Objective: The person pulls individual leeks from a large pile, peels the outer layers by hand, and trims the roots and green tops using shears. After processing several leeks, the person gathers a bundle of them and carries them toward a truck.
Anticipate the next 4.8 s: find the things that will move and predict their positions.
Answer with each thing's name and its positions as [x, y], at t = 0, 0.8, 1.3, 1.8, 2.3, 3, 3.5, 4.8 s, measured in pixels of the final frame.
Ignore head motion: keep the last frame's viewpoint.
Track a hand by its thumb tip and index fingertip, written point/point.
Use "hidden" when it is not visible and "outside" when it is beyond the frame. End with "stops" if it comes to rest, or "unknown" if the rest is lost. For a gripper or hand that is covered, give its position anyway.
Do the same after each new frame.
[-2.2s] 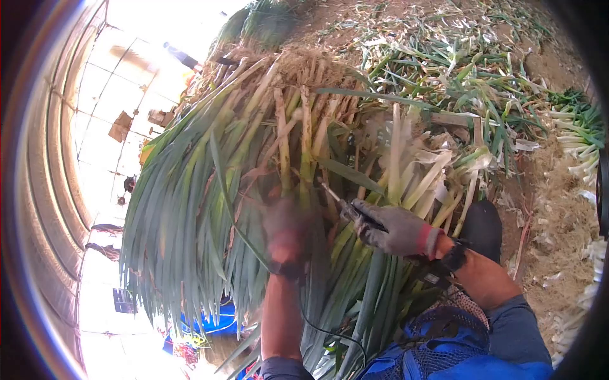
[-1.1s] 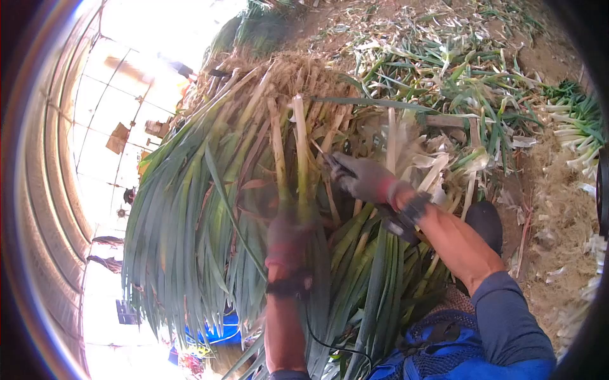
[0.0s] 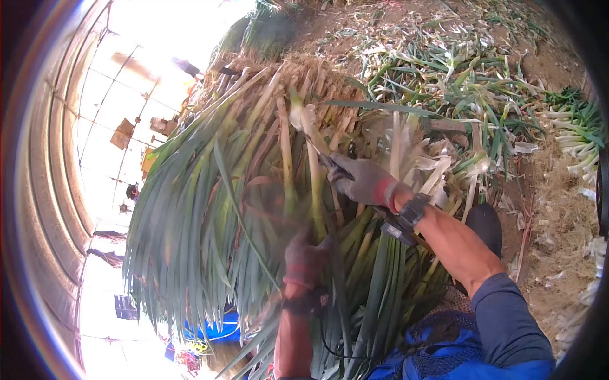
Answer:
narrow metal-tipped peeling tool: [327, 162] [359, 218] [360, 223] [360, 209] [370, 180] [378, 177] [379, 189] [323, 214]
leek with a thick pale stalk: [316, 188] [391, 197] stops
leek with a slim tan stalk: hidden [346, 198] [341, 197] [340, 195] [343, 193] [327, 206] [337, 215] [355, 205]
left hand: [330, 239]/[315, 226] [327, 238]/[316, 225] [334, 229]/[329, 221] [332, 214]/[331, 213] [335, 213]/[334, 215] [332, 231]/[316, 228] [330, 249]/[319, 242] [332, 253]/[324, 247]
right hand: [336, 180]/[331, 156] [362, 231]/[359, 220] [360, 229]/[366, 221] [362, 222]/[375, 217] [378, 192]/[383, 186] [379, 185]/[386, 179] [381, 202]/[389, 191] [339, 239]/[336, 215]

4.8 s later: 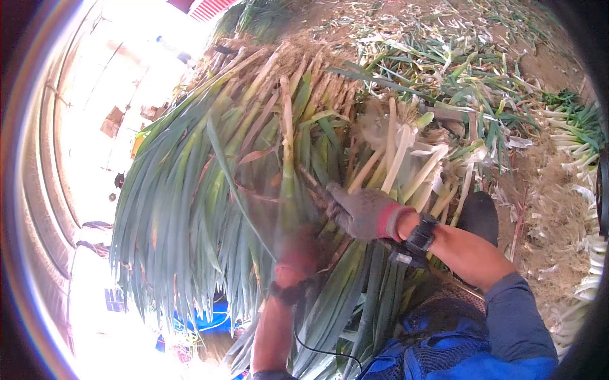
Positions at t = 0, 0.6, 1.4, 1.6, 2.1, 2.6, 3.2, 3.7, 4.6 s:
narrow metal-tipped peeling tool: [321, 193] [304, 126] [320, 182] [310, 132] [316, 127] [348, 216] [420, 208] [461, 199] hidden
leek with a long straight stalk: [288, 165] [289, 161] [293, 163] [293, 161] [298, 158] [309, 176] [383, 197] stops
left hand: [328, 236]/[319, 230] [294, 199]/[282, 183] [299, 196]/[281, 180] [298, 198]/[283, 182] [295, 197]/[282, 176] [306, 226]/[294, 208] [344, 212]/[332, 194] [345, 214]/[337, 192] [354, 227]/[339, 202]
right hand: [338, 220]/[333, 195] [313, 142]/[316, 128] [331, 201]/[329, 179] [317, 145]/[317, 132] [324, 143]/[325, 130] [368, 241]/[357, 208] [432, 238]/[428, 206] [463, 218]/[469, 184] [384, 177]/[403, 168]

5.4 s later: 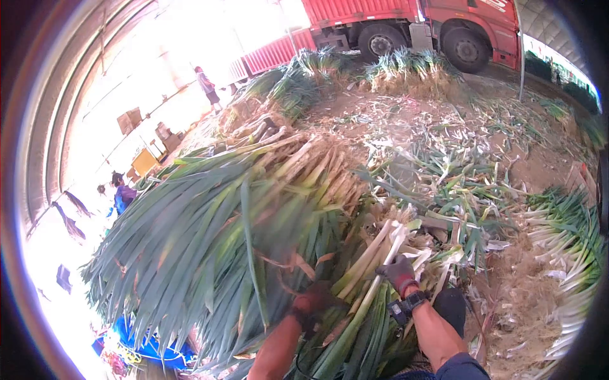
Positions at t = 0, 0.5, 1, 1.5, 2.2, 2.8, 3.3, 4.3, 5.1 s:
small bunch of peeled leeks: [366, 287] [347, 279] [374, 303] [386, 313] [380, 314] [363, 318] [344, 340] [279, 306] [313, 318]
left hand: [346, 305]/[336, 287] [324, 313]/[315, 292] [335, 323]/[329, 309] [361, 323]/[358, 308] [358, 314]/[357, 301] [364, 314]/[348, 285] [353, 357]/[349, 311] [297, 314]/[289, 286] [322, 336]/[320, 302]
right hand: [376, 268]/[389, 264] [369, 267]/[365, 257] [374, 279]/[368, 276] [378, 292]/[381, 299] [376, 294]/[363, 285] [342, 318]/[346, 279] [400, 283]/[371, 259] [444, 249]/[442, 227] [348, 272]/[354, 259]

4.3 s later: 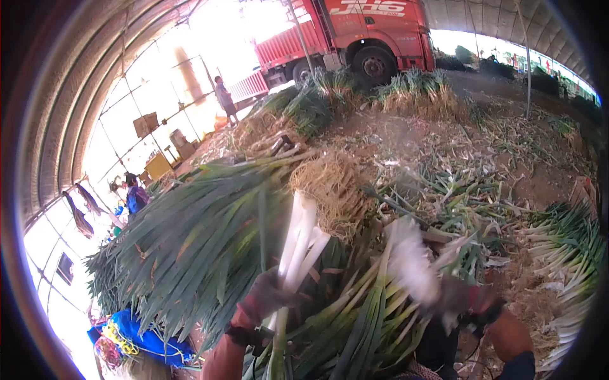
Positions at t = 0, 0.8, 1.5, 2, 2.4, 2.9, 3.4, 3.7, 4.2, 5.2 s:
small bunch of peeled leeks: [287, 285] [315, 300] [348, 317] [354, 320] [427, 283] hidden hidden hidden hidden hidden
left hand: [301, 301]/[296, 278] [322, 324]/[322, 295] [326, 331]/[329, 308] outside/[387, 364] [418, 364]/[422, 348] [426, 350]/[430, 333] [413, 337]/[416, 319] [361, 324]/[362, 306] [391, 305]/[379, 287] [359, 302]/[352, 287]
right hand: [429, 247]/[428, 229] [348, 267]/[353, 257] [345, 288]/[341, 268] [334, 304]/[332, 297] [407, 235]/[404, 232] unknown

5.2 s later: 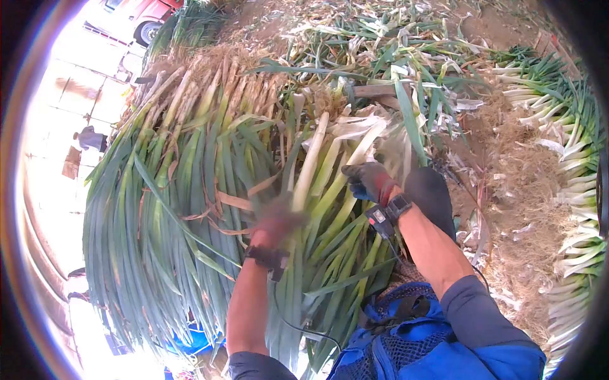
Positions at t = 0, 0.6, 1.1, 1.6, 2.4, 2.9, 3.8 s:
thick bunch of peeled leeks: [304, 195] [305, 213] [299, 226] [296, 237] [299, 231] [252, 232] [245, 263]
left hand: [304, 216]/[290, 198] [291, 228]/[282, 216] [281, 258]/[274, 232] [280, 267]/[274, 248] [319, 243]/[295, 202] [274, 247]/[245, 204] [267, 291]/[244, 234]
right hand: [343, 168]/[346, 173] [348, 173]/[341, 172] [330, 205]/[317, 202] [318, 214]/[313, 207] [315, 208]/[300, 201] [321, 219]/[314, 170] [271, 231]/[261, 192]

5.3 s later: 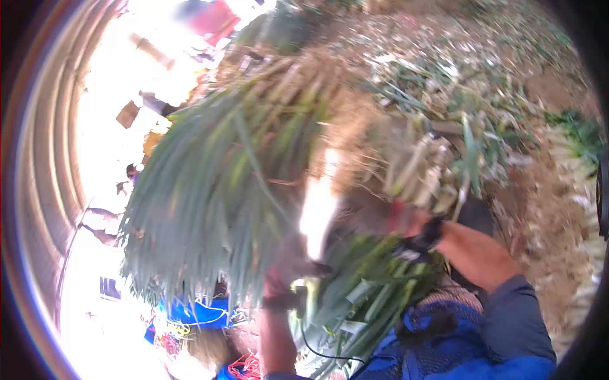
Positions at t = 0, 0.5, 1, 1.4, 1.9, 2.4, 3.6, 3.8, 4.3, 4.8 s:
thick bunch of peeled leeks: [314, 237] [345, 241] [350, 254] [351, 265] [354, 265] [283, 298] hidden hidden hidden hidden
left hand: [327, 270]/[317, 227] [358, 266]/[333, 228] [362, 274]/[345, 236] [366, 276]/[352, 239] [363, 272]/[347, 241] [353, 294]/[349, 280] unknown
right hand: [346, 212]/[342, 190] [417, 111]/[425, 76] [376, 239]/[368, 183] [378, 245]/[366, 234] [374, 247]/[370, 243] [308, 252]/[309, 248] unknown

